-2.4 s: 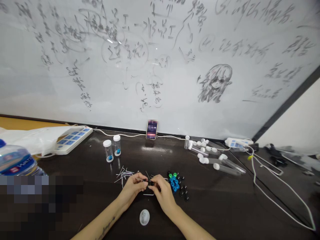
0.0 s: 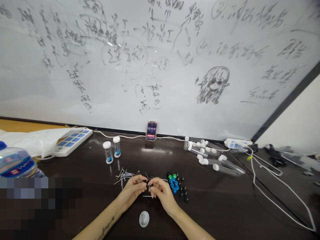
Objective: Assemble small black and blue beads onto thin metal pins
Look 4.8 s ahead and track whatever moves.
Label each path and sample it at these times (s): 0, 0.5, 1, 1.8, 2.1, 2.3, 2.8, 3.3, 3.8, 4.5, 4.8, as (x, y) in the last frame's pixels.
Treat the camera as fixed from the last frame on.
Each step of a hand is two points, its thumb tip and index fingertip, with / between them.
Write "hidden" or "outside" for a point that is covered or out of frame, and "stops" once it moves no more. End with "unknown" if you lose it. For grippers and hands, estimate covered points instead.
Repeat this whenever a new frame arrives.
left hand: (146, 185)/(147, 180) (147, 185)/(147, 181) (147, 185)/(147, 182) (148, 188)/(147, 182) (149, 189)/(147, 183) (149, 190)/(147, 184) (148, 188)/(147, 183) stops
right hand: (151, 187)/(148, 185) (153, 186)/(150, 183) (152, 188)/(149, 187) (151, 185)/(152, 191) (153, 183)/(153, 194) (154, 183)/(153, 195) (155, 181)/(151, 194) (152, 186)/(150, 190) (152, 186)/(152, 194) (152, 187)/(151, 186) (151, 186)/(151, 188)

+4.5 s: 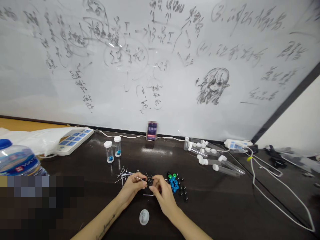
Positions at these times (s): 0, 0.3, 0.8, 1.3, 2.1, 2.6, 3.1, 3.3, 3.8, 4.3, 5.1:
small black bead: (150, 182) (150, 182) (149, 183) (149, 181) (150, 185) (151, 186) (148, 181) (148, 181) (148, 181) (152, 186) (144, 176)
thin metal pin: (142, 179) (142, 180) (142, 180) (142, 180) (144, 183) (144, 183) (140, 178) (140, 178) (141, 179) (145, 184) (135, 175)
left hand: (147, 183)/(146, 179) (147, 185)/(146, 180) (147, 185)/(146, 180) (147, 185)/(145, 180) (149, 188)/(147, 181) (149, 189)/(147, 183) (146, 182)/(145, 178) (146, 182)/(144, 178) (146, 182)/(144, 179) (151, 189)/(149, 183) (142, 180)/(140, 175)
right hand: (152, 185)/(151, 184) (152, 185)/(151, 186) (159, 183)/(151, 185) (161, 183)/(151, 182) (154, 182)/(153, 192) (154, 183)/(154, 195) (158, 184)/(151, 185) (157, 184)/(151, 186) (158, 182)/(151, 185) (161, 182)/(155, 186) (162, 186)/(157, 193)

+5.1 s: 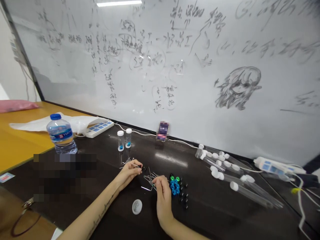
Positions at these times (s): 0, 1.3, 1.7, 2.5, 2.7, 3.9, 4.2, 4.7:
small black bead: (144, 169) (147, 181) (149, 174) stops
thin metal pin: (137, 165) (141, 176) (143, 169) stops
left hand: (142, 171)/(141, 167) (145, 180)/(145, 176) (148, 173)/(146, 171) stops
right hand: (159, 181)/(153, 187) (158, 182)/(152, 189) (158, 177)/(154, 180) (148, 175)/(148, 173) (150, 174)/(148, 180) (158, 172)/(148, 176) (152, 173)/(149, 183) (151, 178)/(149, 173)

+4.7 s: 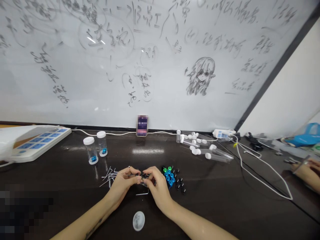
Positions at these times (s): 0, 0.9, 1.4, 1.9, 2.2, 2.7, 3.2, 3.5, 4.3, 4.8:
right hand: (146, 179)/(143, 175) (146, 175)/(146, 180) (145, 175)/(145, 173) (145, 176)/(143, 174) (145, 176)/(144, 178) (144, 176)/(144, 180) (153, 170)/(143, 177) stops

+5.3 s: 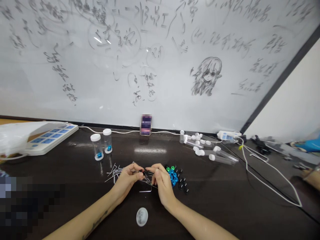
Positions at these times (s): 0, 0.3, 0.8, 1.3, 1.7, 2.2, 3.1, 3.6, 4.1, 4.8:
right hand: (157, 169)/(146, 171) (157, 171)/(146, 171) (157, 171)/(147, 170) (149, 173)/(147, 173) (148, 174)/(148, 174) (148, 174)/(148, 176) (149, 173)/(149, 179) (149, 173)/(148, 172) (148, 174)/(148, 176) (148, 176)/(148, 176)

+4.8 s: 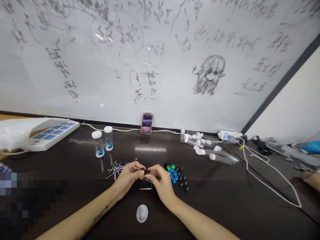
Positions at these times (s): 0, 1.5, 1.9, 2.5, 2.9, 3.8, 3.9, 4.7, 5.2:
right hand: (148, 173)/(148, 173) (150, 172)/(149, 169) (153, 167)/(150, 175) (151, 172)/(149, 170) stops

